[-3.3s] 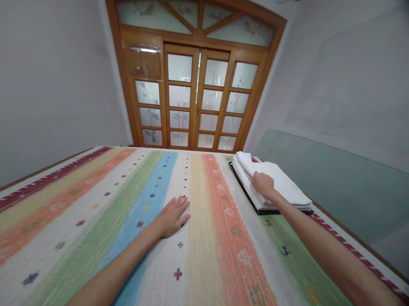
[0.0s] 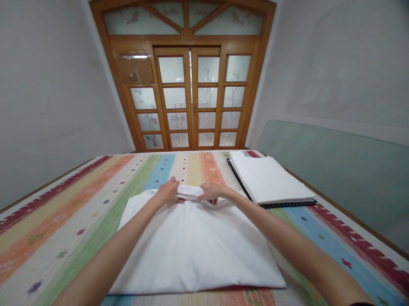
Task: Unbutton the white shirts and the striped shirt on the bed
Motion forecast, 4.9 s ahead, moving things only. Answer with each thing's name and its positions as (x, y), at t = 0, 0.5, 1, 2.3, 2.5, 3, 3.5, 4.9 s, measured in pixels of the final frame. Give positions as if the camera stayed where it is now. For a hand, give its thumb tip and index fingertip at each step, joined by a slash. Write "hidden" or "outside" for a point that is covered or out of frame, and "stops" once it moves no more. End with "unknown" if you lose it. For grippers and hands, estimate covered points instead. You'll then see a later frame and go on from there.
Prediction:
white button-up shirt: (191, 241) (196, 226) (193, 224) (190, 221) (189, 219) (189, 221) (190, 224) (192, 220)
left hand: (181, 202)/(179, 190) (186, 176)/(191, 177) (170, 187)/(177, 187) (188, 194)/(191, 198) (187, 193)/(191, 199) (186, 196)/(190, 199) (187, 194)/(191, 197) (175, 198)/(176, 194)
right hand: (198, 201)/(200, 199) (184, 213)/(176, 207) (194, 194)/(192, 191) (190, 187)/(190, 191) (190, 190)/(190, 193) (190, 194)/(192, 197) (191, 195)/(193, 198) (191, 170)/(189, 177)

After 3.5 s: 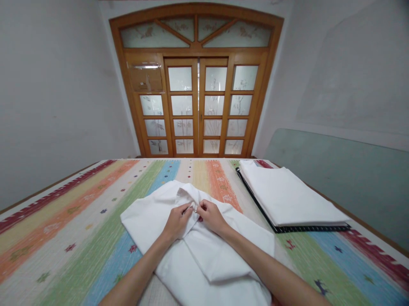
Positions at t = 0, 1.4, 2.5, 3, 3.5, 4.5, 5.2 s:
white button-up shirt: (196, 247) (199, 243) (182, 211) (184, 246) (184, 248) (186, 250) (189, 252)
left hand: (194, 209)/(198, 213) (179, 214)/(181, 209) (174, 163)/(170, 164) (198, 212)/(198, 211) (200, 206)/(202, 214) (204, 209)/(207, 219) (206, 210)/(203, 213)
right hand: (197, 210)/(199, 213) (199, 182)/(197, 189) (173, 247)/(189, 260) (197, 201)/(206, 213) (199, 197)/(205, 209) (198, 203)/(205, 212) (201, 202)/(208, 211)

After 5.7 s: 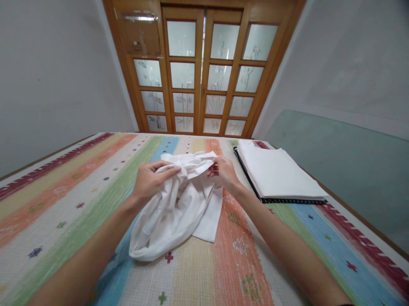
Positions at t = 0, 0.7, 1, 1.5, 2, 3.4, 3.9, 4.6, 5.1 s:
white button-up shirt: (180, 204) (186, 192) (185, 193) stops
left hand: (181, 169)/(177, 169) (169, 160)/(165, 163) (169, 178)/(165, 181) (183, 176)/(177, 185) (187, 173)/(184, 172) (190, 172)/(188, 179) (192, 172)/(187, 178) (189, 171)/(187, 178) (192, 174)/(188, 178)
right hand: (211, 158)/(212, 163) (189, 154)/(195, 162) (187, 165)/(195, 171) (190, 166)/(192, 174) (188, 169)/(188, 178) (186, 170)/(190, 172) stops

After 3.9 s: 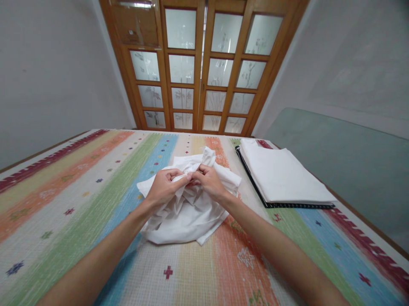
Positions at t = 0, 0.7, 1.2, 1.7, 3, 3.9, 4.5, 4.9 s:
white button-up shirt: (187, 204) (187, 204) (187, 203) (186, 204) (184, 200) (187, 187) (183, 205) (187, 205)
left hand: (193, 177)/(188, 183) (191, 176)/(188, 182) (193, 179)/(188, 183) (190, 182)/(193, 187) (163, 164)/(169, 163) (138, 151)/(143, 144) (174, 181)/(170, 182) (179, 188)/(182, 183)
right hand: (188, 175)/(193, 177) (190, 173)/(194, 176) (190, 173)/(194, 174) (187, 179)/(190, 179) (204, 155)/(205, 166) (186, 158)/(189, 165) (187, 219)/(188, 209) (199, 234)/(206, 216)

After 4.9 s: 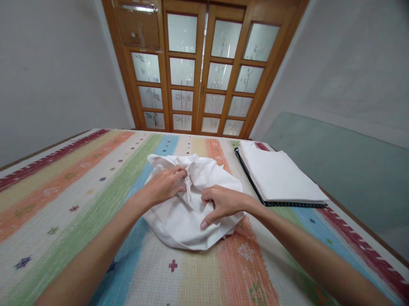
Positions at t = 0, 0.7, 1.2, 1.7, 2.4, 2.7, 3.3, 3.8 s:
white button-up shirt: (190, 202) (170, 180) (173, 193) (173, 195) stops
left hand: (183, 186)/(186, 181) (152, 156)/(146, 158) (171, 170)/(175, 170) (178, 171)/(181, 173) (178, 170)/(182, 176) (181, 171)/(184, 177) (184, 175)/(187, 179) (186, 177)/(187, 178)
right hand: (203, 229)/(209, 213) (222, 183)/(232, 189) (172, 166)/(179, 169) (182, 165)/(184, 176) (184, 168)/(185, 175) (182, 170)/(188, 176) (185, 173)/(188, 174) (187, 174)/(190, 175)

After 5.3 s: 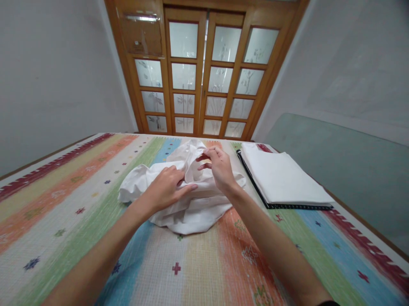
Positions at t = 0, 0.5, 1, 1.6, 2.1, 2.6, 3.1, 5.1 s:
left hand: (195, 186)/(182, 188) (191, 185)/(186, 184) (193, 179)/(190, 181) (191, 176)/(191, 180) (192, 176)/(190, 179) (191, 178)/(187, 182) (193, 177)/(187, 182) unknown
right hand: (204, 149)/(204, 155) (187, 175)/(193, 183) (189, 172)/(193, 179) (187, 174)/(191, 177) (187, 174)/(190, 175) (187, 175)/(190, 177) (188, 173)/(191, 174) (204, 200)/(200, 196)

